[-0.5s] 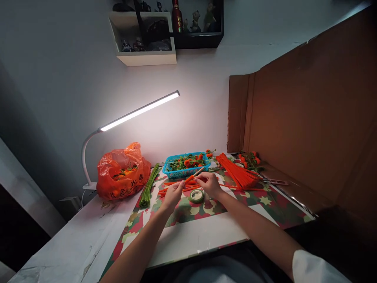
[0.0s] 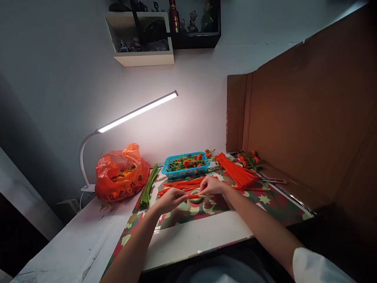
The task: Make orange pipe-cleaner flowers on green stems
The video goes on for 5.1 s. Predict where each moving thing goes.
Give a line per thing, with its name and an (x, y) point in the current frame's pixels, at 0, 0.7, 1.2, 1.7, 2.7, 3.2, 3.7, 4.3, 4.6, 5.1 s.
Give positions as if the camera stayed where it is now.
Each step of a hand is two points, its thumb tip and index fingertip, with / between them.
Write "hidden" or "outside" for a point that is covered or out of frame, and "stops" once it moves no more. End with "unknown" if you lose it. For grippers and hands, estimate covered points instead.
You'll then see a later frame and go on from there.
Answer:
twisted orange pipe-cleaner bunch: (193, 197) (189, 182) (189, 178) (191, 196) (188, 179) (190, 179) (191, 182) (189, 183) (188, 185) (191, 189)
left hand: (189, 197)/(184, 204) (185, 185)/(181, 195) (184, 181)/(182, 191) (188, 197)/(183, 205) (183, 182)/(179, 192) (184, 183)/(178, 192) (185, 184)/(182, 193) (182, 185)/(178, 193) (183, 190)/(179, 196) (183, 189)/(179, 199)
right hand: (199, 196)/(200, 195) (196, 179)/(196, 182) (194, 180)/(194, 181) (198, 194)/(198, 194) (196, 177)/(196, 180) (196, 178)/(196, 178) unknown

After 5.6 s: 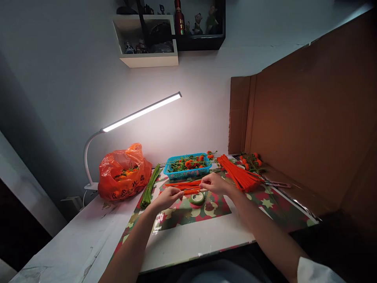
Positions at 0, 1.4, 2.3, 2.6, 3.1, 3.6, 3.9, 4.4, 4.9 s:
twisted orange pipe-cleaner bunch: (192, 192) (193, 185) (191, 192) (190, 180) (192, 178) (191, 182) (192, 184) (192, 195) (193, 182)
left hand: (187, 194)/(181, 202) (184, 188)/(181, 197) (185, 194)/(179, 203) (181, 182)/(176, 192) (183, 184)/(178, 192) (185, 184)/(181, 193) (184, 187)/(179, 195) (186, 195)/(181, 204) (187, 185)/(183, 194)
right hand: (200, 186)/(204, 191) (202, 183)/(209, 186) (202, 186)/(202, 187) (200, 177)/(198, 179) (201, 175)/(199, 172) (198, 178)/(198, 179) (202, 184)/(200, 184) (201, 191)/(201, 192) (202, 178)/(201, 181)

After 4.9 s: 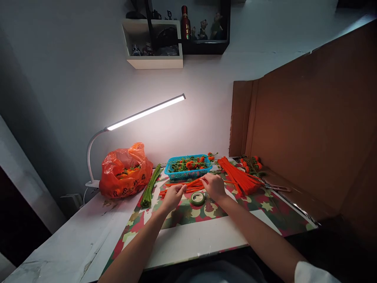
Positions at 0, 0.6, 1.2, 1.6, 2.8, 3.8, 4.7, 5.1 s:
twisted orange pipe-cleaner bunch: (193, 182) (194, 187) (191, 180) (193, 184) (193, 189) (193, 180) (192, 188) (193, 200)
left hand: (187, 185)/(183, 195) (184, 189)/(181, 199) (184, 183)/(180, 192) (183, 187)/(179, 196) (184, 190)/(179, 199) (185, 184)/(178, 192) (183, 189)/(178, 198) (184, 199)/(177, 207)
right hand: (202, 179)/(201, 182) (202, 186)/(206, 187) (200, 178)/(201, 183) (200, 181)/(207, 186) (202, 182)/(206, 185) (204, 176)/(205, 176) (203, 189)/(202, 187) (205, 202)/(204, 202)

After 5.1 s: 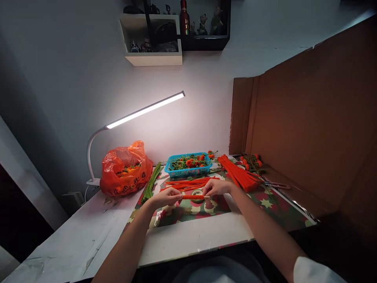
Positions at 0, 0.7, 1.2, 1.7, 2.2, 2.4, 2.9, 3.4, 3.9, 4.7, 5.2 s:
twisted orange pipe-cleaner bunch: (193, 197) (191, 181) (191, 175) (192, 188) (191, 175) (193, 178) (195, 191) (194, 177) (195, 176) (191, 181) (196, 185)
left hand: (184, 196)/(177, 205) (184, 184)/(180, 193) (182, 180)/(178, 188) (185, 190)/(179, 199) (182, 178)/(179, 187) (183, 183)/(178, 191) (189, 193)/(182, 201) (186, 181)/(181, 191) (186, 182)/(183, 190) (186, 183)/(182, 191) (187, 187)/(182, 196)
right hand: (205, 199)/(204, 200) (202, 176)/(200, 179) (202, 173)/(202, 175) (200, 183)/(204, 184) (202, 171)/(203, 174) (204, 176)/(205, 179) (205, 189)/(206, 189) (204, 171)/(204, 175) (207, 170)/(209, 170) (199, 176)/(199, 175) (206, 184)/(205, 180)

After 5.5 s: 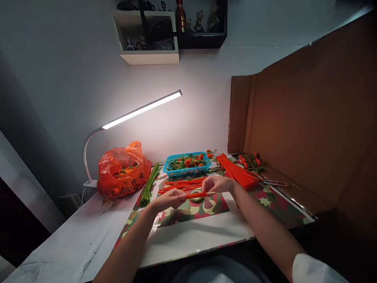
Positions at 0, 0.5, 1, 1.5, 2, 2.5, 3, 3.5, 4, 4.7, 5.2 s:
twisted orange pipe-cleaner bunch: (196, 195) (193, 197) (192, 193) (197, 195) (195, 186) (195, 182) (195, 187) (193, 187) (194, 187) (192, 186) (189, 186)
left hand: (187, 195)/(180, 203) (187, 198)/(179, 205) (186, 193)/(180, 201) (190, 195)/(185, 201) (184, 188)/(180, 193) (183, 187)/(180, 191) (188, 190)/(183, 196) (184, 188)/(180, 194) (184, 189)/(182, 194) (184, 188)/(181, 193) (182, 187)/(179, 193)
right hand: (209, 194)/(204, 192) (205, 196)/(203, 188) (203, 191)/(204, 185) (209, 197)/(207, 190) (202, 180)/(203, 188) (208, 183)/(207, 183) (203, 190)/(201, 187) (202, 175)/(197, 187) (204, 186)/(200, 182) (202, 184)/(199, 178) (198, 186)/(197, 178)

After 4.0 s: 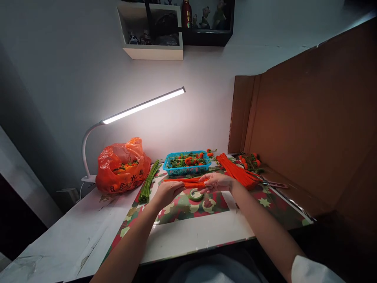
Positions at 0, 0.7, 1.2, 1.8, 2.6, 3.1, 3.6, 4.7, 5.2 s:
twisted orange pipe-cleaner bunch: (194, 186) (192, 185) (189, 185) (192, 193) (185, 189) (184, 189) (182, 186) (183, 182) (182, 182)
left hand: (184, 187)/(181, 192) (184, 186)/(181, 191) (181, 185)/(178, 191) (185, 191)/(181, 196) (180, 186)/(177, 190) (181, 177)/(185, 179) (184, 183)/(184, 184) (185, 187)/(187, 187) (185, 188)/(186, 189)
right hand: (204, 184)/(200, 181) (202, 183)/(199, 177) (198, 184)/(196, 176) (201, 197)/(197, 195) (193, 194)/(191, 193) (188, 200)/(184, 202) (187, 198)/(185, 201) (188, 194)/(184, 197) (188, 197)/(185, 201)

